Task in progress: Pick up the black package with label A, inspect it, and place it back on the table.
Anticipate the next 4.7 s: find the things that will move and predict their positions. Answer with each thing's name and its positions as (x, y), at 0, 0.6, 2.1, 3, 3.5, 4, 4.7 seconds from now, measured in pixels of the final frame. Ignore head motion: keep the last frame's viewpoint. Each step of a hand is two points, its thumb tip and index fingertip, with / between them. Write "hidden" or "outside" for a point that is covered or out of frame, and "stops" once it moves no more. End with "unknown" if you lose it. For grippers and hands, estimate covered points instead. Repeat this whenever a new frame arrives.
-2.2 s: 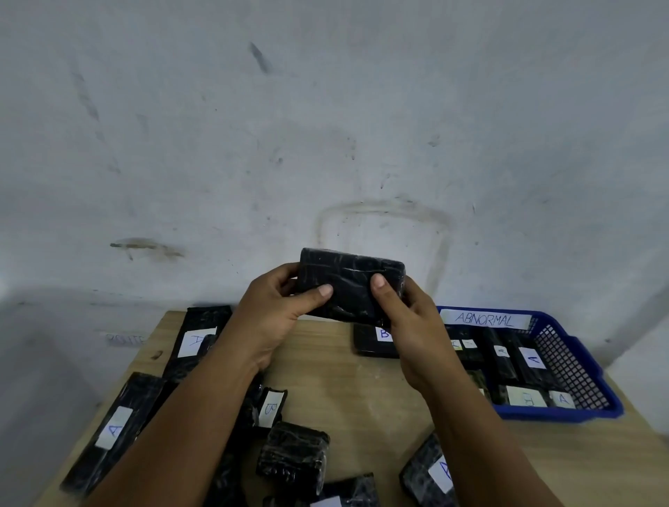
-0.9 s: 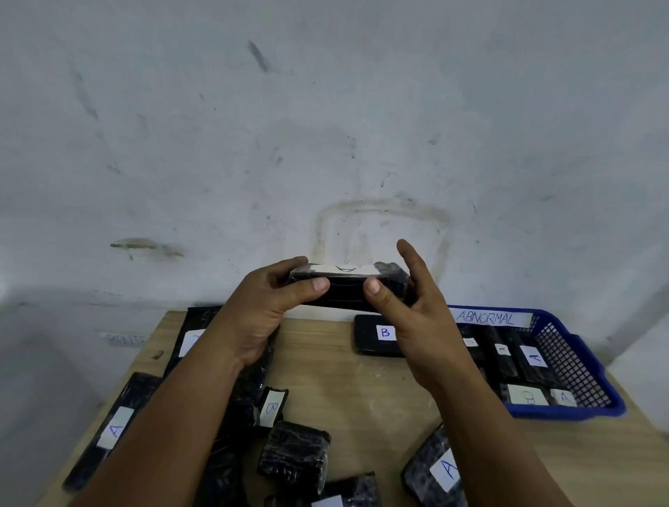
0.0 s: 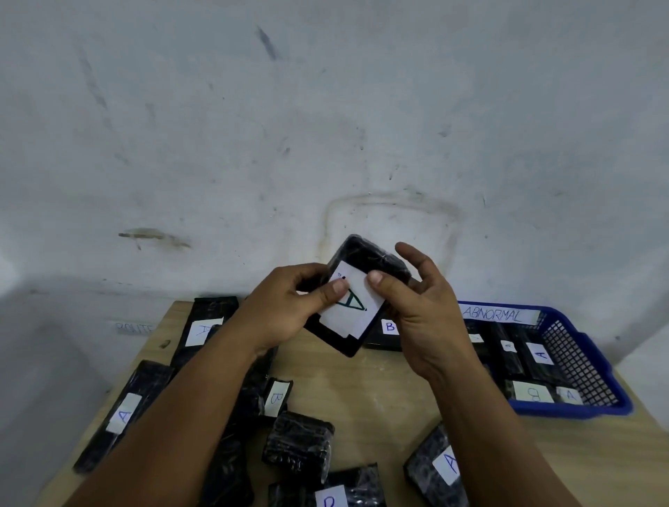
small black package with green A on white label: (354, 294) (353, 287) (359, 289) (362, 300) (357, 309) (358, 366) (356, 374)
left hand: (345, 281)/(349, 279) (349, 289)/(345, 253) (342, 292)/(348, 285) (351, 300)/(352, 266) (345, 305)/(349, 275) (336, 341)/(344, 330) (312, 388)/(308, 373)
right hand: (374, 278)/(393, 243) (380, 266)/(359, 257) (376, 288)/(369, 282) (390, 277)/(366, 279) (381, 300)/(370, 287) (361, 365)/(358, 348) (343, 387)/(362, 379)

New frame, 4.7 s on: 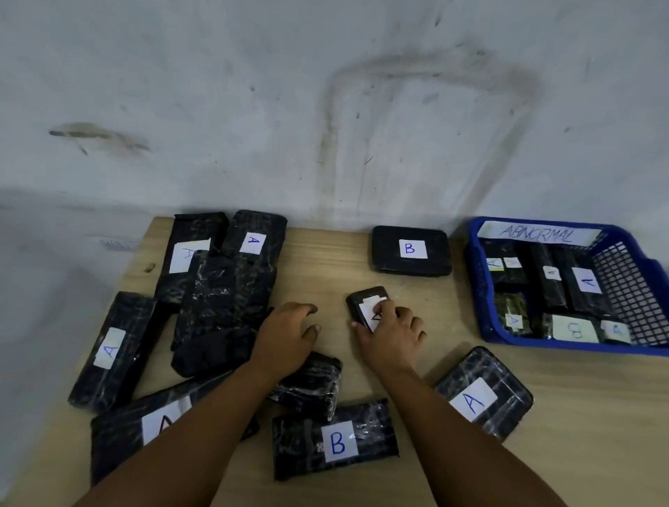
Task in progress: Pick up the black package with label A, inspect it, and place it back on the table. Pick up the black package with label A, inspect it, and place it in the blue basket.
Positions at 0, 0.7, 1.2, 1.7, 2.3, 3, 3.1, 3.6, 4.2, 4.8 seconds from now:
small black package with green A on white label: (370, 310) (349, 279) (347, 238) (347, 274) stops
crumpled black package with yellowish A label: (213, 353) (213, 353) (213, 353) (226, 327) (257, 280) (343, 208) (344, 209) (345, 225) (348, 217) (355, 229)
left hand: (318, 325)/(314, 308) (312, 317)/(308, 305) (310, 315)/(306, 302) (240, 320)/(227, 301) (246, 309)/(247, 257) (297, 240)/(303, 205) (293, 226)/(303, 199) (292, 207)/(306, 189) (313, 254)/(297, 162) (312, 243)/(318, 211)
right hand: (354, 322)/(376, 313) (350, 321)/(344, 307) (341, 274)/(343, 247) (332, 307)/(340, 287) (272, 316)/(283, 256) (381, 247)/(388, 204) (381, 250)/(391, 201) (390, 228)/(398, 196) (411, 189)/(394, 185) (399, 220)/(385, 205)

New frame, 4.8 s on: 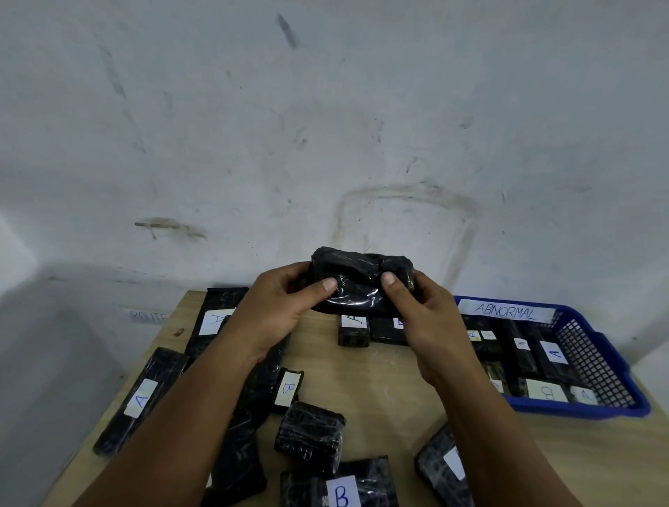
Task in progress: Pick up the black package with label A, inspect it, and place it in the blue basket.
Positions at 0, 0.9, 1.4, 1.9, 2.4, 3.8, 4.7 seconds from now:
crumpled black package with yellowish A label: (361, 281) (356, 291) (358, 291) (349, 295) (353, 295) (351, 305) (349, 313)
left hand: (338, 283)/(340, 269) (345, 291)/(344, 285) (340, 294)/(329, 261) (329, 282)/(334, 279) (336, 283)/(338, 279) (345, 315)/(346, 275) (340, 300)/(347, 276)
right hand: (386, 274)/(378, 268) (377, 288)/(392, 258) (385, 286)/(396, 275) (372, 292)/(371, 277) (379, 277)/(373, 275) (380, 277)/(350, 300) (371, 293)/(354, 284)

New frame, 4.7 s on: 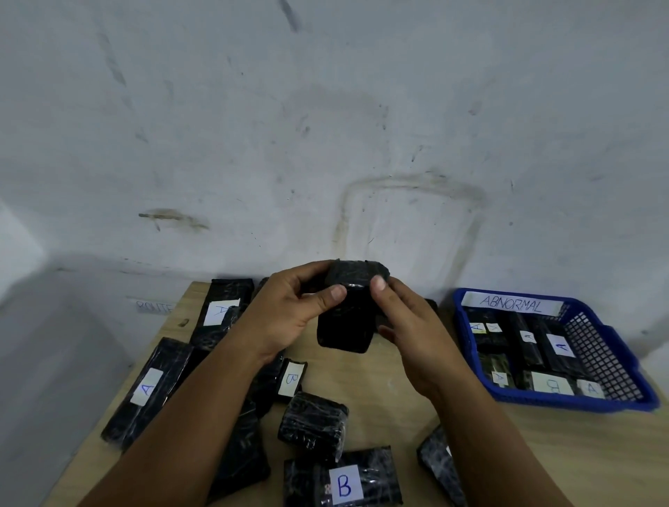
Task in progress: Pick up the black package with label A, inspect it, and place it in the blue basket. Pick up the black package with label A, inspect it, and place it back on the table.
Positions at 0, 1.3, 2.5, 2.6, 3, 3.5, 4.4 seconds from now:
crumpled black package with yellowish A label: (351, 304) (366, 308) (413, 342) (422, 351) (499, 350) (490, 351) (500, 360)
large rounded black package with blue A label: (441, 462) (441, 462) (441, 462) (441, 462) (441, 462) (441, 462) (545, 426)
left hand: (343, 290)/(350, 267) (345, 269)/(340, 300) (393, 323)/(390, 309) (404, 332)/(401, 314) (440, 340)/(430, 332) (411, 381)/(400, 372) (439, 428)/(427, 414)
right hand: (374, 284)/(357, 275) (361, 335)/(391, 287) (430, 354)/(464, 315) (427, 376)/(442, 325) (491, 363)/(511, 352) (484, 355)/(497, 359) (508, 419)/(522, 401)

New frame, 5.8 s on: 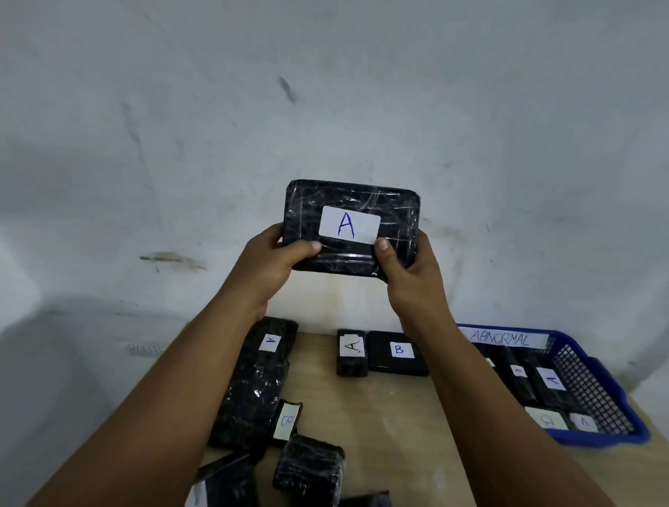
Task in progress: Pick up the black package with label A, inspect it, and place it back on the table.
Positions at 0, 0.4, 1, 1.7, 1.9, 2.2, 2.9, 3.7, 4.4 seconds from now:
large rounded black package with blue A label: (351, 228) (354, 246) (352, 236) (354, 246) (349, 237) (355, 233) (353, 241) (358, 246) (367, 236)
left hand: (319, 240)/(316, 228) (329, 240)/(326, 235) (322, 232)/(320, 200) (349, 245)/(334, 234) (342, 246)/(314, 213) (330, 229)/(312, 204) (333, 236)/(317, 224) (331, 232)/(314, 228) (322, 247)/(298, 208)
right hand: (378, 237)/(390, 226) (385, 224)/(384, 228) (397, 217)/(388, 227) (367, 247)/(400, 218) (377, 228)/(403, 204) (389, 243)/(418, 210) (374, 245)/(383, 237) (388, 238)/(403, 221) (403, 245)/(411, 219)

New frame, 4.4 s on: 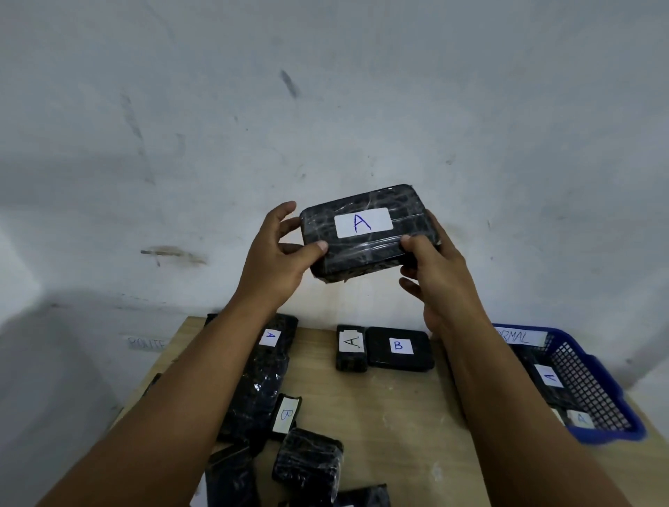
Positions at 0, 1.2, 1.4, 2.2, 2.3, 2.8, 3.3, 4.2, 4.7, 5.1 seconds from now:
large rounded black package with blue A label: (368, 232) (345, 233) (345, 245) (352, 285) (351, 280) (355, 254) (355, 257) (346, 288) (352, 287) (355, 277)
left hand: (322, 243)/(299, 203) (330, 232)/(330, 244) (332, 249)/(331, 251) (339, 260)/(342, 243) (343, 264)/(346, 240) (349, 277)/(344, 219) (341, 265)/(342, 240) (330, 252)/(331, 255) (326, 249)/(332, 255) (331, 252)/(331, 252)
right hand: (404, 241)/(413, 215) (369, 266)/(374, 252) (363, 266)/(363, 253) (369, 251)/(366, 243) (369, 255)/(371, 238) (378, 247)/(377, 240) (380, 245)/(392, 245) (366, 277)/(365, 268) (361, 287)/(375, 249) (378, 280)/(377, 267)

